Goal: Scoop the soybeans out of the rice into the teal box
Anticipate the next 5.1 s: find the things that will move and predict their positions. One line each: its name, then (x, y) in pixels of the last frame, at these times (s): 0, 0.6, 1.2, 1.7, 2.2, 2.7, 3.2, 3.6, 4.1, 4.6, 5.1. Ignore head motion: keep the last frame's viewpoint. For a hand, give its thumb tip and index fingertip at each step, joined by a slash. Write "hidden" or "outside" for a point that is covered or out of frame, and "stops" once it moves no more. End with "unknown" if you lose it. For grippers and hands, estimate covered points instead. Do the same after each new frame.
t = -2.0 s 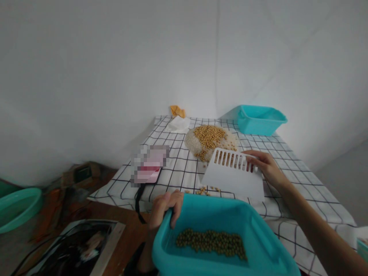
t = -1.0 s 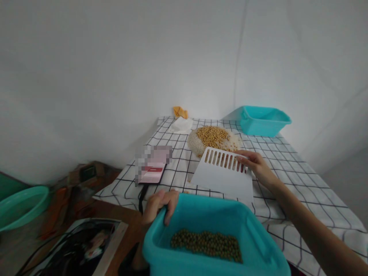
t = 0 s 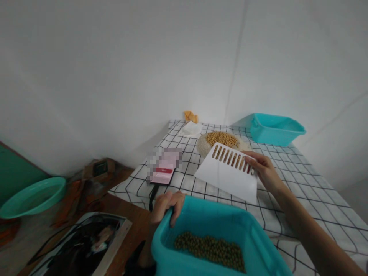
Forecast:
teal plastic box: (217, 239) (204, 240) (195, 238) (198, 235) (228, 244) (262, 254) (262, 256) (261, 257) (244, 251) (246, 252) (239, 248)
white slotted scraper: (228, 172) (218, 183) (207, 176) (230, 164) (279, 163) (272, 178) (275, 177) (274, 174) (265, 190) (258, 184) (244, 180)
left hand: (172, 189)/(169, 226) (161, 187)/(161, 222) (158, 184)/(151, 219) (158, 186)/(154, 223) unknown
right hand: (243, 158)/(237, 157) (231, 166)/(224, 166) (218, 161)/(212, 163) (248, 152)/(242, 149) (296, 155)/(292, 153) (284, 164)/(278, 162) (286, 165)/(281, 162) (288, 163)/(281, 161) (273, 172)/(266, 172) (268, 168)/(261, 167) (252, 161)/(247, 163)

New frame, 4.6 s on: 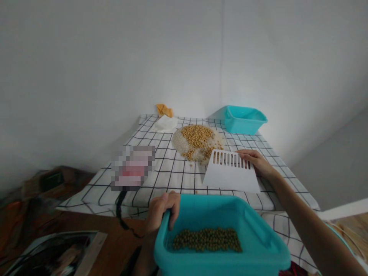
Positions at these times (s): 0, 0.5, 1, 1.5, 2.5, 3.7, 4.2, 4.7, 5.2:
teal plastic box: (219, 235) (212, 233) (203, 233) (212, 231) (218, 231) hidden hidden (213, 249) (213, 252)
white slotted scraper: (231, 171) (219, 169) (215, 167) (235, 149) (224, 160) (235, 145) (235, 142) (229, 143) (228, 142)
left hand: (167, 190)/(168, 230) (160, 188)/(158, 228) (152, 188)/(153, 227) (159, 188)/(159, 226) (165, 190)/(166, 228) unknown
right hand: (239, 156)/(233, 156) (225, 151)/(221, 153) (224, 150)/(220, 151) (246, 139)/(243, 138) (237, 146)/(233, 147) (244, 139)/(240, 144) (246, 144)/(242, 142) (244, 142)/(244, 141) (243, 142)/(242, 138)

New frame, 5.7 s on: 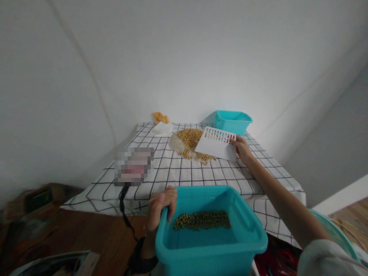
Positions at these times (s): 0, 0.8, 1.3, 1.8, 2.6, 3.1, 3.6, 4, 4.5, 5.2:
teal plastic box: (210, 228) (220, 223) (219, 222) (226, 224) (239, 226) (239, 226) (237, 226) (237, 225) (229, 225) (222, 223)
white slotted scraper: (217, 144) (228, 139) (224, 147) (274, 173) (249, 160) (252, 166) (253, 167) (258, 164) (246, 158) (236, 158)
left hand: (164, 192)/(167, 226) (174, 193)/(176, 224) (174, 193)/(176, 221) (181, 187)/(181, 220) (195, 196)/(195, 225) (195, 194)/(193, 225) (194, 194)/(193, 223) (193, 193)/(192, 223) (181, 186)/(181, 220) (177, 188)/(178, 220)
right hand: (230, 141)/(229, 139) (241, 139)/(242, 140) (235, 137)/(235, 139) (292, 166)/(292, 169) (267, 157)/(271, 161) (268, 168)/(275, 161) (265, 164)/(267, 167) (267, 167)/(271, 168) (260, 166)/(263, 166) (251, 150)/(246, 148)

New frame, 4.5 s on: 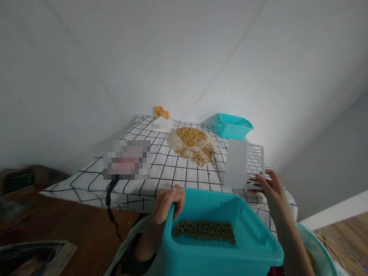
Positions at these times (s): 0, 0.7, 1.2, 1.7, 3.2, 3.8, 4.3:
teal plastic box: (220, 232) (212, 229) stops
white slotted scraper: (244, 165) (234, 163) (223, 174) (227, 158) (222, 151) (224, 146) (255, 155)
left hand: (174, 185)/(170, 221) (170, 186)/(166, 220) (170, 186)/(165, 222) (169, 188)/(166, 221) (168, 191)/(163, 223) (168, 191)/(165, 224) (167, 187)/(163, 221)
right hand: (257, 174)/(260, 175) (250, 157)/(245, 155) (228, 159)/(226, 160) (238, 149)/(235, 150) (231, 149)/(228, 150) (234, 149)/(234, 149) (268, 160)/(266, 157)

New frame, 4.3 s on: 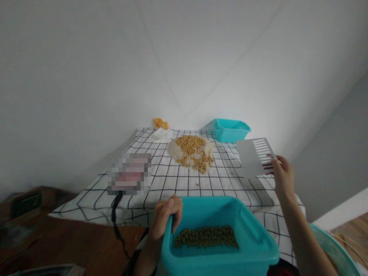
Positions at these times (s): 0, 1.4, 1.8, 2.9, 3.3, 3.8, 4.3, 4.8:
white slotted scraper: (255, 157) (249, 172) (238, 174) (230, 178) (222, 178) (223, 178) (221, 174) (220, 177)
right hand: (269, 161)/(267, 158) (255, 174)/(254, 175) (246, 174)/(246, 174) (241, 177)/(239, 175) (233, 179)/(231, 174) (233, 176)/(233, 174) (230, 174)/(228, 171) (231, 178)/(229, 175)

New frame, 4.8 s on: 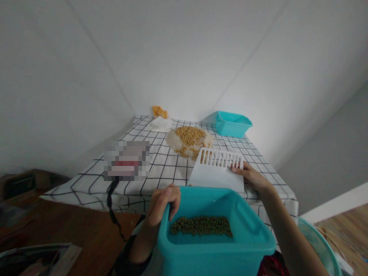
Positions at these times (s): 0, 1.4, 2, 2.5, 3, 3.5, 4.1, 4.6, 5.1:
white slotted scraper: (218, 169) (227, 159) (222, 165) (219, 168) (217, 169) (217, 165) (212, 168) stops
right hand: (230, 171)/(227, 168) (236, 161)/(237, 159) (233, 165)/(232, 165) (229, 167)/(227, 165) (227, 168)/(223, 166) (228, 165)/(222, 162) (223, 167)/(219, 165) stops

